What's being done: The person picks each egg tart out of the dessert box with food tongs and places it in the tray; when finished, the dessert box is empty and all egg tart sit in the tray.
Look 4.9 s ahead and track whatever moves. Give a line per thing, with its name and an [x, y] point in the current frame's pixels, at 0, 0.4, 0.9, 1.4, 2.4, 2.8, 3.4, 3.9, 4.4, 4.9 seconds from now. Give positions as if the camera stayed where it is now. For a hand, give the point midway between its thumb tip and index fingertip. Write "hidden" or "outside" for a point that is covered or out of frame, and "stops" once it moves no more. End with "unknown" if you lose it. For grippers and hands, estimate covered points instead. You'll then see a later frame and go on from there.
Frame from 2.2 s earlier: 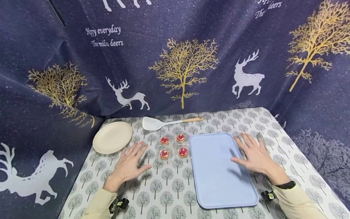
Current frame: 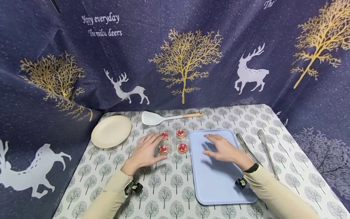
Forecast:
left hand: [164, 147] [169, 146] [174, 147] [177, 147] [179, 147] stops
right hand: [204, 144] [198, 145] [192, 144] stops

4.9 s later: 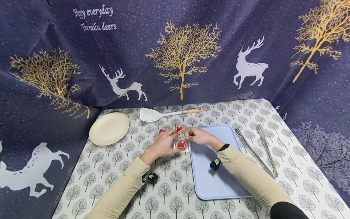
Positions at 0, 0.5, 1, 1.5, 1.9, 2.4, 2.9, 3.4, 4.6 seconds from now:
left hand: [179, 144] [179, 144] [180, 146] [180, 146] [180, 147] [180, 145] [181, 145] [181, 144] [181, 153]
right hand: [188, 140] [187, 140] [187, 140] [188, 141] [188, 143] [187, 144] [187, 145] [187, 147] [187, 150]

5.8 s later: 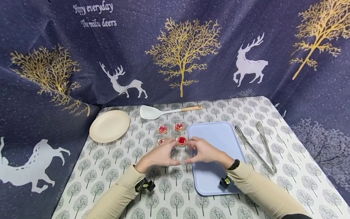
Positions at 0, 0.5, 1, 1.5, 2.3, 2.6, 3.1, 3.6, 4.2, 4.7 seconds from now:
left hand: [180, 154] [180, 157] [181, 157] [181, 158] [180, 158] [178, 151] [175, 140] [173, 132] [173, 128] [174, 127]
right hand: [183, 154] [184, 156] [184, 157] [185, 158] [184, 153] [184, 143] [184, 131] [184, 123] [184, 119] [184, 118]

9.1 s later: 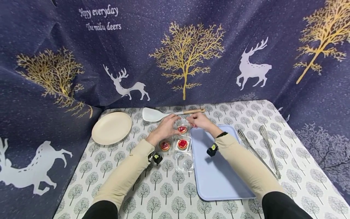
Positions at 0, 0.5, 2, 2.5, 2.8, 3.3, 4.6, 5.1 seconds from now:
clear plastic dessert box lid: [182, 127] [183, 126] [183, 132] [183, 140] [183, 145] [183, 149] [185, 170] [186, 177]
left hand: [181, 126] [181, 127] [182, 132] [182, 139] [183, 147] [185, 153] [185, 170] [185, 179]
right hand: [188, 122] [187, 121] [188, 132] [189, 140] [190, 145] [190, 150] [191, 171] [191, 179]

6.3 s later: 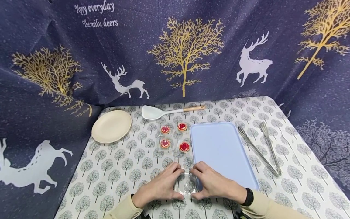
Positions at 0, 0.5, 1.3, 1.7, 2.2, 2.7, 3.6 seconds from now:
left hand: [185, 186] [185, 186] [181, 184] [173, 168] [168, 156] [166, 149] [164, 143]
right hand: [190, 185] [190, 186] [188, 179] [182, 168] [176, 156] [172, 145] [171, 136]

